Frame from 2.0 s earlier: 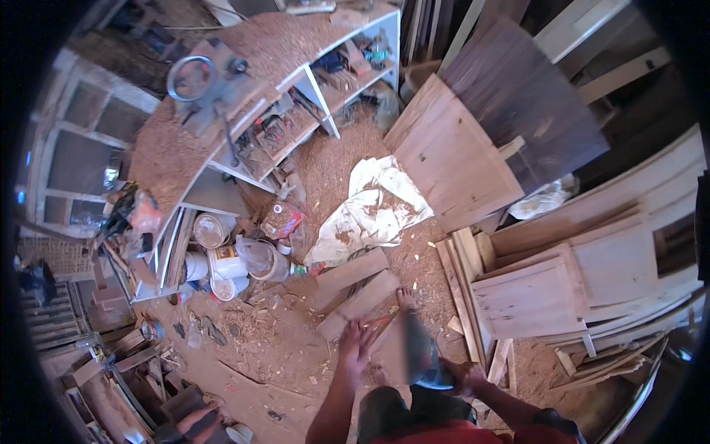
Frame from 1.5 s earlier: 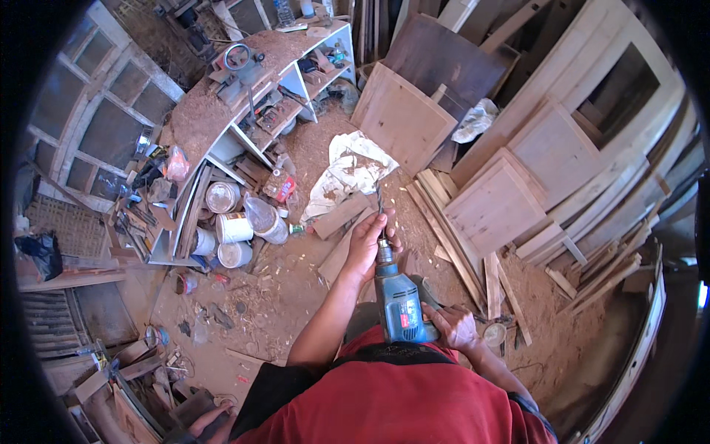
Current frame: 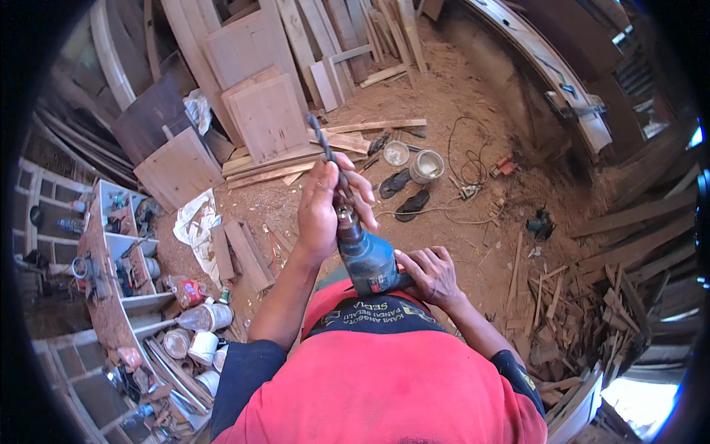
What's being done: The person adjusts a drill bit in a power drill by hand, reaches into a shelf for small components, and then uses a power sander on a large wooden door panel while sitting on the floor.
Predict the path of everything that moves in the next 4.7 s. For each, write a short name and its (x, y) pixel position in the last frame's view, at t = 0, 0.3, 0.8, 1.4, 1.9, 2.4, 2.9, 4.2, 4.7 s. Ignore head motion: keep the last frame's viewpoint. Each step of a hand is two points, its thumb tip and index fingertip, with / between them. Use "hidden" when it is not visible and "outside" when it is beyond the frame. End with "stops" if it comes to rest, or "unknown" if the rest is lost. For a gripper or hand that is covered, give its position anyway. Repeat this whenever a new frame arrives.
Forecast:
blue corded power drill with bit: (367, 259) (370, 252) (367, 242) (362, 240) stops
left hand: (326, 163)/(349, 166) (349, 162)/(370, 170) (342, 152)/(361, 162) (331, 150)/(352, 157) (330, 143)/(349, 150) (329, 146)/(346, 153) (328, 145)/(345, 153) (331, 160)/(345, 171) (327, 166)/(341, 172)
right hand: (400, 285)/(393, 257) (401, 279)/(395, 258) (401, 276)/(403, 254) (397, 275)/(396, 252) (397, 271)/(396, 245) (397, 277)/(397, 253) stops

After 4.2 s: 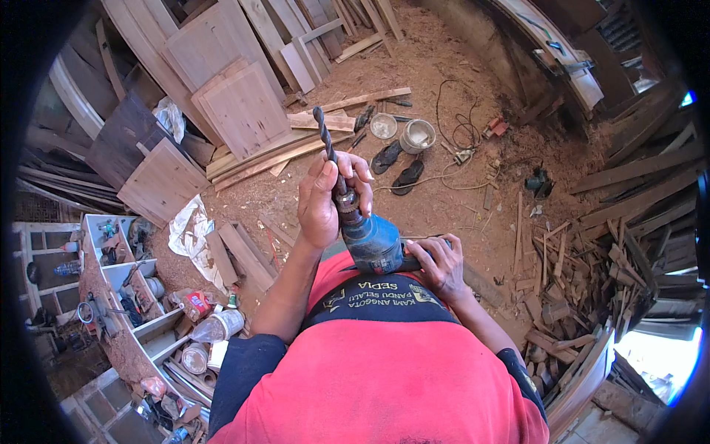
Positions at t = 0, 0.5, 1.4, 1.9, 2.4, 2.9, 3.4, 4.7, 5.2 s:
blue corded power drill with bit: (371, 241) (367, 241) (367, 240) (368, 241) (366, 237) (363, 231) (360, 229) (366, 234) (368, 231)
left hand: (326, 165)/(345, 174) (322, 171)/(339, 174) (355, 177)/(342, 170) (358, 179)/(345, 169) (350, 173)/(345, 165) (322, 157)/(339, 164) (317, 159)/(332, 162) (366, 184)/(355, 197) (371, 185)/(357, 197)
right hand: (410, 267)/(410, 244) (409, 270)/(405, 240) (403, 268)/(404, 247) (403, 271)/(405, 247) (403, 267)/(403, 238) (402, 265)/(399, 235) (409, 249)/(394, 230) (408, 251)/(406, 240) (409, 251)/(407, 238)

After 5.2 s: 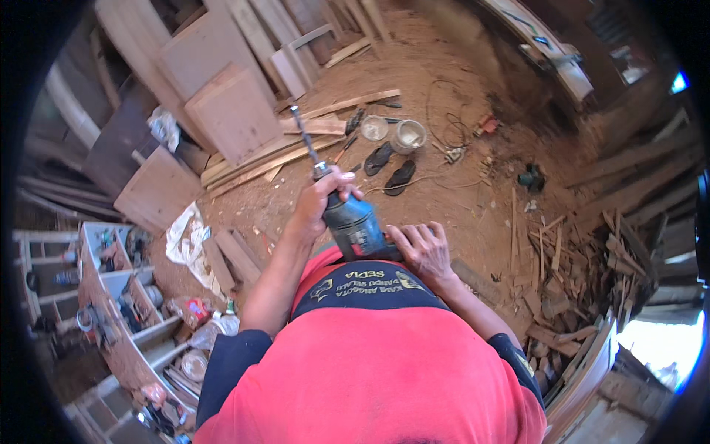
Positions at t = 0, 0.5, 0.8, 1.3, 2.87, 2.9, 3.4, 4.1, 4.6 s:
blue corded power drill with bit: (352, 224) (378, 215) (417, 188) (518, 153) (600, 68) (599, 67) (591, 64) stops
left hand: (351, 178)/(339, 190) (378, 166)/(366, 173) (422, 146)/(412, 149) (521, 128)/(517, 127) (599, 60)/(598, 61) (599, 59)/(599, 61) (587, 55)/(587, 59) stops
right hand: (395, 242)/(392, 230) (413, 240)/(413, 231) (444, 216)/(445, 210) (532, 183)/(531, 176) (602, 75)/(601, 78) (601, 73)/(600, 76) (595, 66)/(595, 71) stops

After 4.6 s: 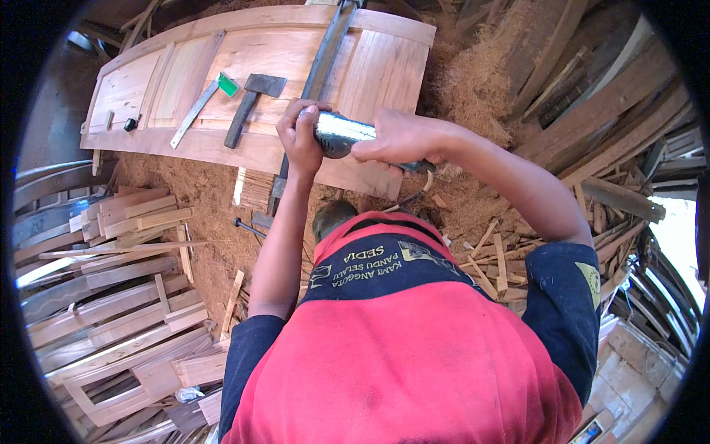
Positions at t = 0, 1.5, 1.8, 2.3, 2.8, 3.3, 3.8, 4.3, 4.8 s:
blue corded power drill with bit: (342, 134) (337, 136) (338, 138) (330, 138) (335, 132) (338, 131) (346, 151) (332, 129) (362, 128)
left hand: (312, 107)/(327, 110) (307, 117)/(322, 116) (307, 119)/(322, 117) (281, 146)/(297, 137) (352, 143)/(337, 127) (353, 148)/(344, 140) (359, 160)/(354, 147) (349, 146)/(339, 131) (302, 112)/(338, 112)
right hand: (358, 157)/(380, 162) (355, 159)/(379, 160) (359, 160)/(375, 159) (364, 157)/(378, 155) (371, 148)/(386, 146) (380, 146)/(385, 145) (392, 150)/(385, 133) (382, 119)/(381, 112) (417, 177)/(406, 133)

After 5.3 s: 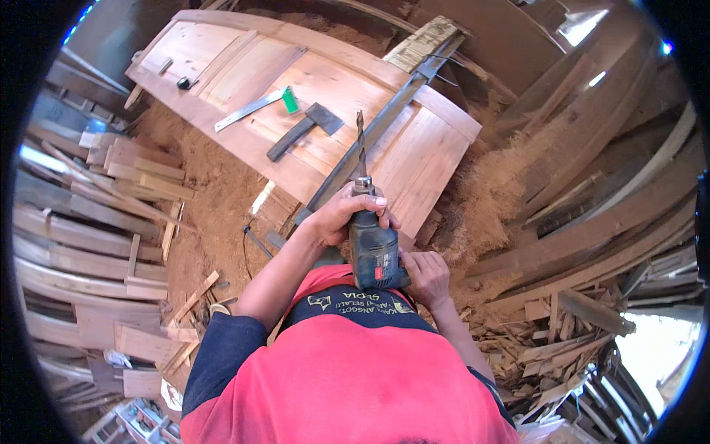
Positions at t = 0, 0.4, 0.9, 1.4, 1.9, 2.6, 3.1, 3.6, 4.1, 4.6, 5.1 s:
blue corded power drill with bit: (373, 246) (353, 286) (309, 344) (277, 436) outside outside outside outside outside outside (151, 434)
left hand: (384, 202)/(378, 210) (350, 245)/(343, 259) (276, 324)/(277, 335) outside outside outside outside outside outside outside (150, 433)/(151, 433)
right hand: (405, 268)/(401, 249) (385, 293)/(385, 284) (344, 326)/(339, 322) (291, 414)/(278, 415) (275, 443)/outside (219, 416)/(218, 411) outside (157, 423)/(158, 419) (147, 407)/(148, 404) (139, 411)/(141, 410) (156, 394)/(155, 387)

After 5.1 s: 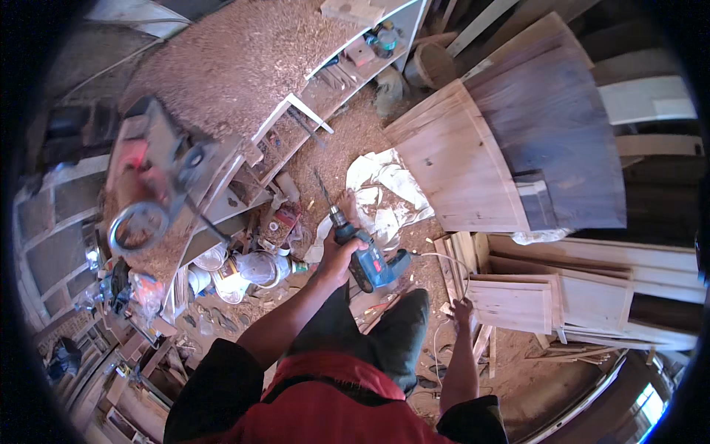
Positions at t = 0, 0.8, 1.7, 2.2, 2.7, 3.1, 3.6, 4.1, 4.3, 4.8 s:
blue corded power drill with bit: (365, 256) (378, 177) (405, 184) stops
wide worn paintbrush: hidden hidden (265, 118) (265, 118) (263, 106) (235, 90) (234, 86) hidden hidden hidden
left hand: (364, 246)/(356, 225) (382, 179)/(383, 154) (386, 170)/(389, 157) (240, 116)/(239, 108) (252, 118)/(255, 97) (236, 107)/(226, 97) (256, 96)/(252, 81) (234, 93)/(232, 80) (235, 105)/(238, 95) (254, 99)/(248, 88)
right hand: (454, 299)/(463, 297) (374, 192)/(382, 167) (402, 180)/(412, 168) (400, 182)/(412, 172) stops

